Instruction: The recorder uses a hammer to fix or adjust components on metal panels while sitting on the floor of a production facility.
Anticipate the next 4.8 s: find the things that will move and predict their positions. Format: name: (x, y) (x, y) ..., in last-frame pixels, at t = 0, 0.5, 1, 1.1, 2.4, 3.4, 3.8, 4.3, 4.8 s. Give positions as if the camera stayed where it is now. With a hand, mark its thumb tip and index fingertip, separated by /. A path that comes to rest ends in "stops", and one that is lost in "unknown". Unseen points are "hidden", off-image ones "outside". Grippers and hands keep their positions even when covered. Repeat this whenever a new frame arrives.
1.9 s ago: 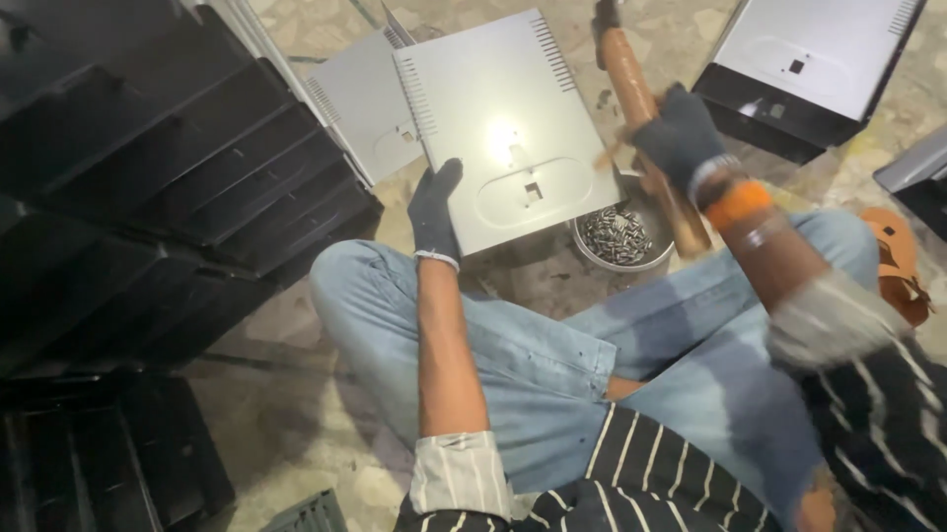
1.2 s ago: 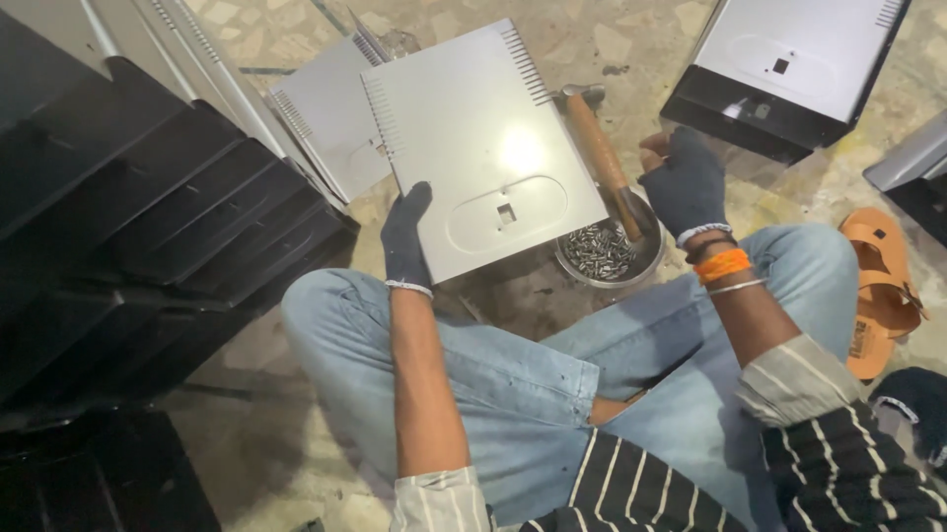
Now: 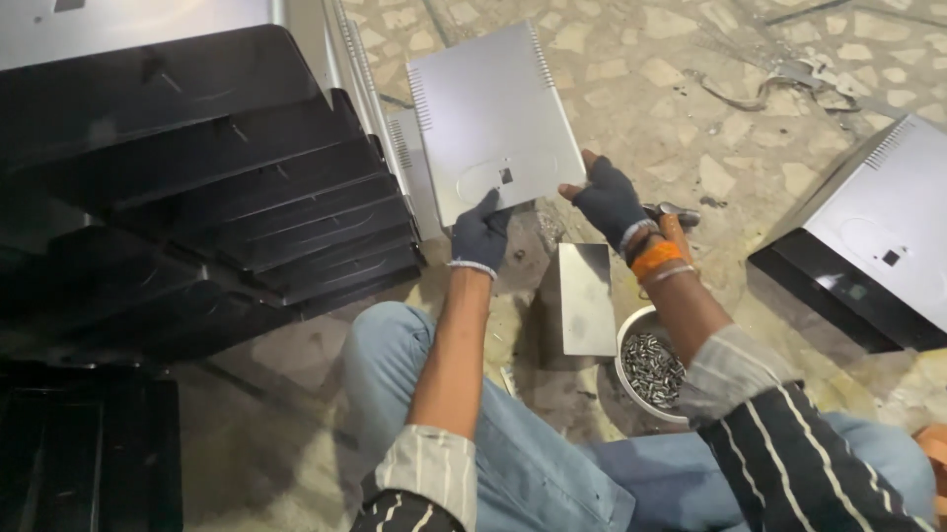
silver vented metal panel: (494, 126) (452, 156) (456, 151) (457, 144) stops
left hand: (489, 195)/(492, 186) (480, 220)/(471, 218) (467, 214)/(469, 215) (488, 219)/(489, 224) (539, 267)/(547, 246) (546, 255)/(546, 235) stops
right hand: (563, 188)/(577, 156) (513, 201)/(523, 193) (609, 233)/(606, 222) (616, 253)/(615, 245) (638, 341)/(644, 338) (605, 352)/(598, 341) (588, 348)/(596, 338) (595, 349)/(584, 339) (608, 336)/(611, 312)

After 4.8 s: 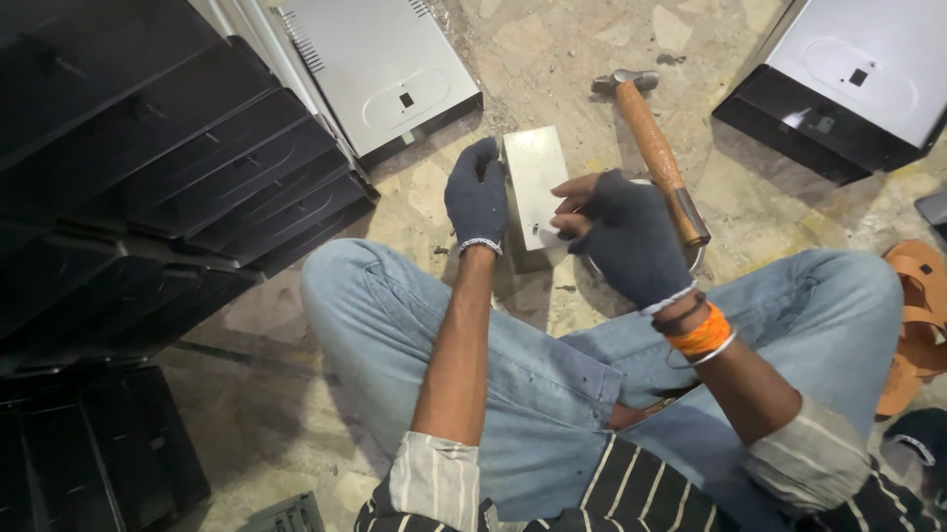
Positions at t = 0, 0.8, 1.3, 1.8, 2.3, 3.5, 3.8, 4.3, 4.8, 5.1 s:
silver vented metal panel: (867, 56) (867, 56) (867, 56) (867, 56) (867, 56) (933, 41) (901, 65) outside (620, 75) (562, 112)
rectangular metal block: (537, 186) (537, 186) (544, 187) (547, 185) (561, 194) (568, 237) stops
small metal screw: hidden (547, 184) (560, 199) (560, 199) (560, 199) (560, 199) (560, 199) hidden hidden hidden
left hand: (494, 164)/(489, 145) (497, 163)/(492, 145) (496, 187)/(503, 156) (509, 203)/(496, 162) (525, 209)/(509, 168) (840, 206)/(837, 198) (801, 195)/(795, 185) (664, 84)/(663, 72) (498, 106)/(499, 93) (471, 153)/(472, 120)
right hand: (557, 223)/(557, 198) (553, 189)/(548, 177) (570, 172)/(569, 154) (565, 128)/(549, 148) (580, 138)/(569, 158) (848, 135)/(825, 130) (836, 140)/(827, 152) (896, 130)/(871, 152) (725, 188)/(700, 189) (686, 188)/(679, 147)

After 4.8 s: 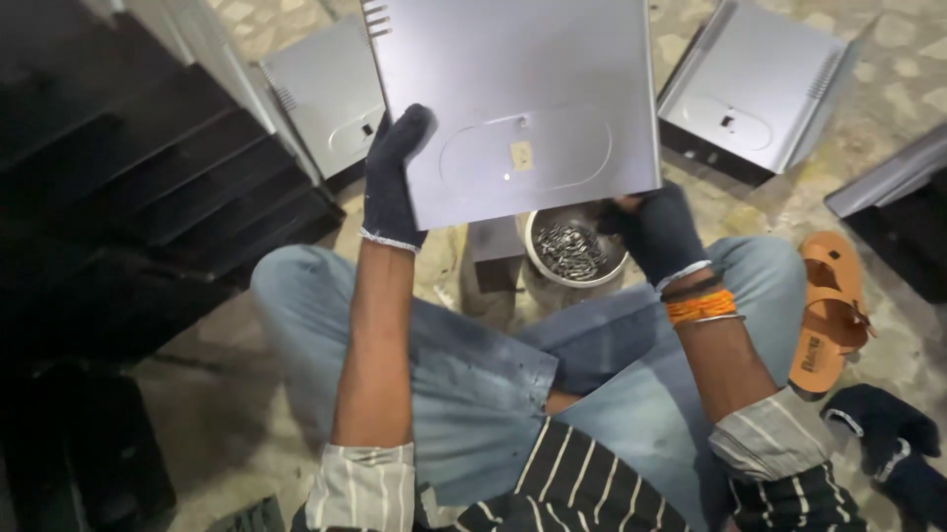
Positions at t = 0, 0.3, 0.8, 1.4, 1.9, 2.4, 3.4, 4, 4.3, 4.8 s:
wooden-handled hammer: (589, 161) (589, 161) (589, 161) (589, 161) (589, 161) (589, 161) (589, 161) (589, 161) (588, 129) (621, 145)
silver vented metal panel: (518, 89) (471, 120) (476, 134) (478, 140) (477, 136) (474, 136) (476, 137) (485, 137) (490, 135) (481, 129)
left hand: (415, 118)/(418, 107) (398, 161)/(400, 133) (425, 175)/(420, 151) (426, 178)/(422, 156) (425, 174)/(427, 160) (423, 177)/(424, 164) (426, 177)/(428, 164) (430, 180)/(431, 167) (434, 176)/(434, 162) (430, 171)/(432, 157)
right hand: (621, 184)/(603, 186) (587, 184)/(582, 150) (557, 225)/(572, 173) (557, 223)/(571, 173) (561, 218)/(568, 176) (560, 215)/(567, 171) (560, 212)/(565, 175) (586, 176)/(604, 166) (581, 144)/(601, 136) (595, 164)/(608, 166)

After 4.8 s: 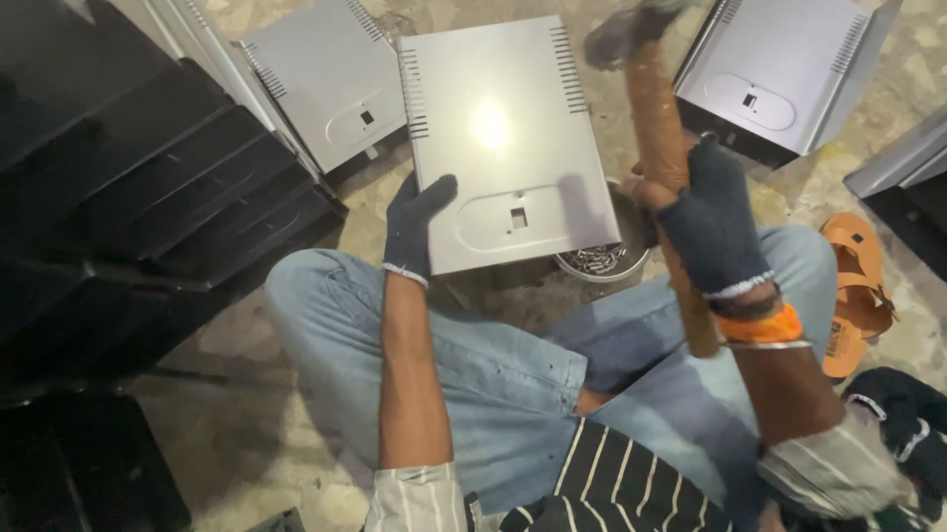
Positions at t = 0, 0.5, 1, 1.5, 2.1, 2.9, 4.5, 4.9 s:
wooden-handled hammer: (664, 163) (569, 315) (564, 327) (583, 291) (585, 297) (802, 168) (618, 145) (618, 145)
silver vented metal panel: (506, 142) (500, 152) (492, 156) (496, 153) (488, 155) (495, 152) (488, 99) outside
left hand: (448, 183)/(448, 167) (448, 189)/(448, 171) (447, 187)/(444, 172) (450, 189)/(448, 177) (445, 187)/(444, 174) (449, 188)/(446, 173) (422, 165)/(435, 151) (403, 146)/(399, 132)
right hand: (633, 180)/(644, 180) (576, 306)/(598, 285) (566, 300)/(580, 282) (610, 286)/(625, 260) (566, 294)/(603, 288) (634, 231)/(667, 200) (605, 98)/(579, 86) (376, 44)/outside

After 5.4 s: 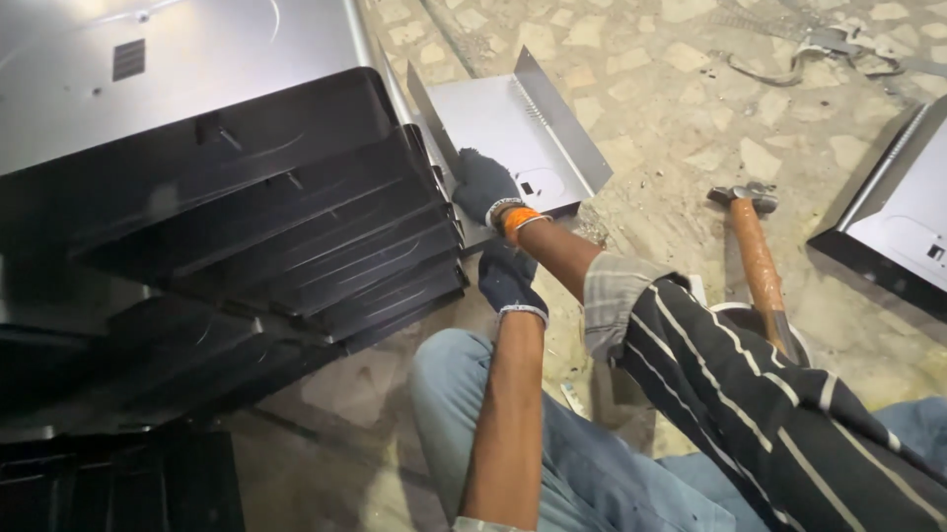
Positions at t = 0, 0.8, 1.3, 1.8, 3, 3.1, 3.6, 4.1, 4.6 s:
silver vented metal panel: (511, 140) (483, 152) (475, 169) stops
left hand: (494, 243)/(501, 248) (512, 234)/(503, 227) (512, 239)/(505, 230) (590, 240)/(603, 231) (597, 267)/(607, 254) (599, 268)/(607, 254) (599, 265)/(609, 251) stops
right hand: (461, 182)/(463, 157) (569, 172)/(567, 149) (594, 179)/(599, 153) (698, 347)/(695, 335) (703, 371)/(702, 362) (712, 365)/(710, 356) (674, 396)/(660, 378) (678, 382)/(682, 368) (680, 350)/(675, 337)

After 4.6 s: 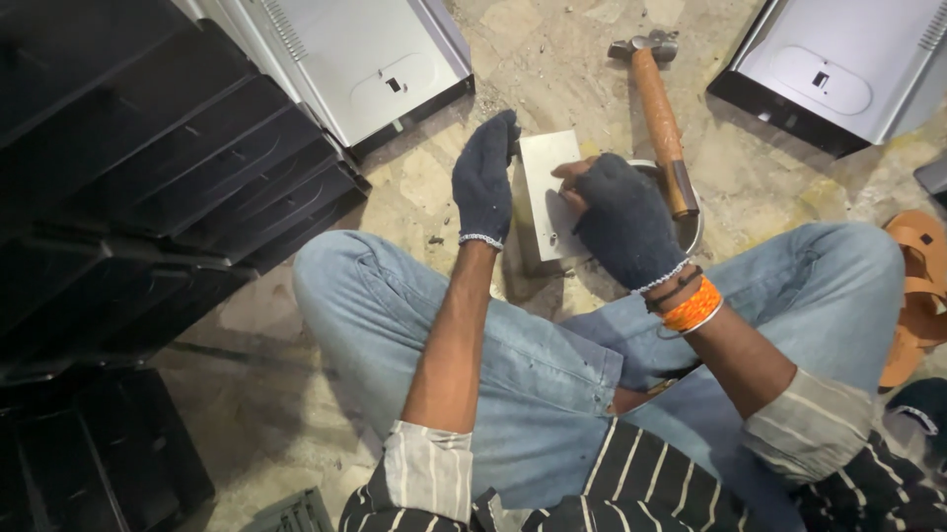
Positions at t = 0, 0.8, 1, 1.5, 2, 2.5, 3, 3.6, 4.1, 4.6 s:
silver vented metal panel: (846, 53) (846, 53) (846, 53) (824, 63) outside (650, 65) (543, 100) (537, 134) (540, 136) (534, 131)
left hand: (496, 129)/(509, 117) (584, 81)/(580, 50) (747, 124)/(744, 94) (765, 181)/(766, 168) (692, 105)/(738, 98) (537, 47)/(570, 24) (457, 86)/(489, 83) (462, 139)/(470, 122) stops
right hand: (567, 198)/(562, 185) (744, 145)/(767, 122) (806, 130)/(824, 114) (880, 128)/(918, 117) (856, 148)/(811, 127) (742, 180)/(747, 141) (666, 210)/(673, 148) (627, 230)/(637, 184) (627, 230)/(639, 181) (629, 222)/(639, 178)

